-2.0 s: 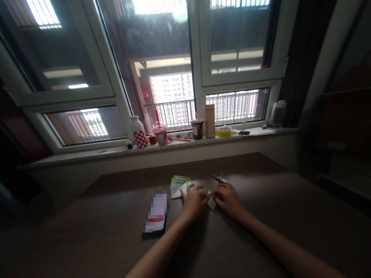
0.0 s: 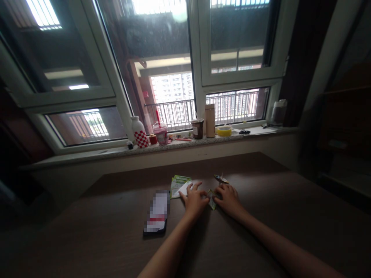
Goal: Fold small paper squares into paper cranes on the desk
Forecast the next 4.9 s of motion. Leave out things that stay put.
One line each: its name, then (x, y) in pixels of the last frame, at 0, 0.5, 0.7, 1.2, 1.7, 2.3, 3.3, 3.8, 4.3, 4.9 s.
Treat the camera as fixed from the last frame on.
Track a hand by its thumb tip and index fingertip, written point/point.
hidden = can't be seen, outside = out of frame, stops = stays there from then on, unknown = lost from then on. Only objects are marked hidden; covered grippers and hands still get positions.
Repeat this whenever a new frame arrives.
left hand: (208, 198)/(209, 199) (208, 199)/(209, 199) (208, 199)/(209, 199) (208, 198)/(209, 199) (208, 198)/(209, 199) (208, 198)/(211, 200) (215, 202)/(210, 198) stops

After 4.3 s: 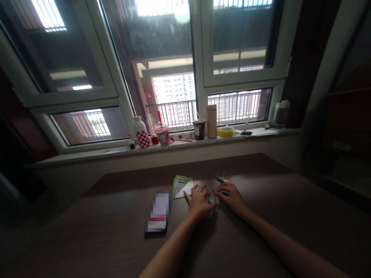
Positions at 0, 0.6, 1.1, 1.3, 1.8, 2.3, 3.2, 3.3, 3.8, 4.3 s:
left hand: (216, 204)/(212, 199) (217, 204)/(213, 199) (215, 201)/(211, 196) (215, 201)/(212, 197) (209, 196)/(212, 197) stops
right hand: (215, 192)/(215, 193) (216, 190)/(215, 191) (217, 195)/(216, 193) (217, 195)/(217, 195) (221, 194)/(219, 194) (220, 195)/(219, 195) (217, 197)/(216, 197) (217, 197)/(216, 197) (214, 198)/(216, 198) (212, 200)/(216, 198)

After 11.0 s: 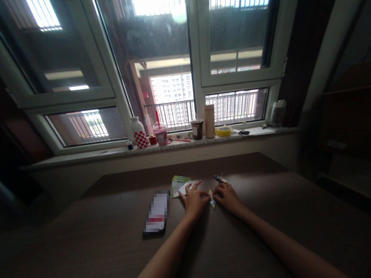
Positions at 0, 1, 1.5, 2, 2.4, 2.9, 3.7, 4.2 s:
left hand: (209, 197)/(211, 197) (208, 198)/(210, 195) (209, 199)/(210, 196) (211, 201)/(210, 197) (214, 208)/(210, 198) (211, 204)/(210, 197) (212, 200)/(210, 197) (211, 195)/(210, 196)
right hand: (214, 196)/(213, 195) (215, 197)/(212, 196) (214, 197)/(212, 197) (214, 199)/(212, 197) (214, 200)/(213, 196) (215, 208)/(213, 197) (213, 198)/(212, 197) (211, 197)/(213, 195)

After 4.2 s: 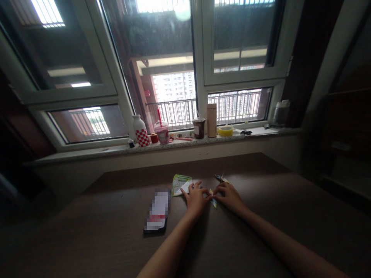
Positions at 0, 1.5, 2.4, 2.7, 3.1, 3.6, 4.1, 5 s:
left hand: (212, 194)/(211, 195) (209, 198)/(211, 195) (212, 200)/(211, 197) (214, 205)/(211, 198) (215, 203)/(211, 198) (211, 201)/(211, 197) (213, 200)/(214, 196) (211, 195)/(211, 197)
right hand: (212, 196)/(214, 195) (216, 195)/(213, 194) (215, 199)/(213, 196) (215, 201)/(213, 196) (215, 205)/(213, 197) (216, 209)/(213, 197) (217, 200)/(215, 196) (216, 195)/(217, 197)

